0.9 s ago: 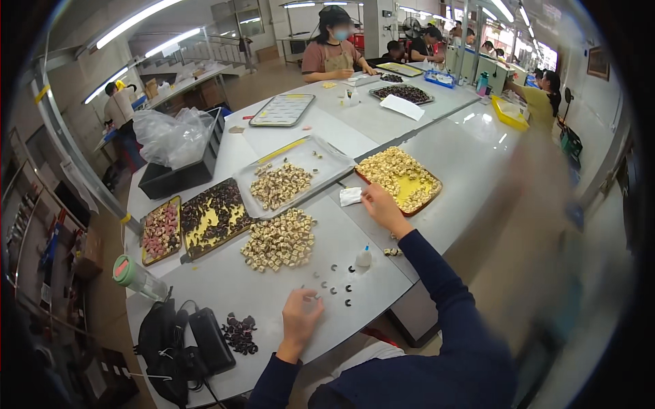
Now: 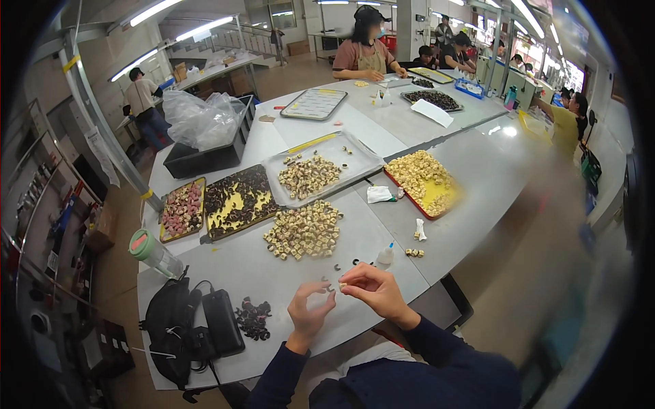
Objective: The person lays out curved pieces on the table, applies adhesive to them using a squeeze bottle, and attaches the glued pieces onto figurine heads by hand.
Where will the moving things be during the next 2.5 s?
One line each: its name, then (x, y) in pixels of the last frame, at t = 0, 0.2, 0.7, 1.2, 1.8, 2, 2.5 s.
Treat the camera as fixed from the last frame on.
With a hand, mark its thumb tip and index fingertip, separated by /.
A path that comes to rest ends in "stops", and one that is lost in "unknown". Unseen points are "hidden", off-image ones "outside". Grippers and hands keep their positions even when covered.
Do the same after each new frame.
small cream figurine head: (343, 287) (347, 277) (351, 274) (352, 273) stops
right hand: (347, 291)/(343, 281) (350, 283)/(348, 272) (352, 276)/(351, 270) (353, 275)/(354, 269) (360, 269)/(358, 264) stops

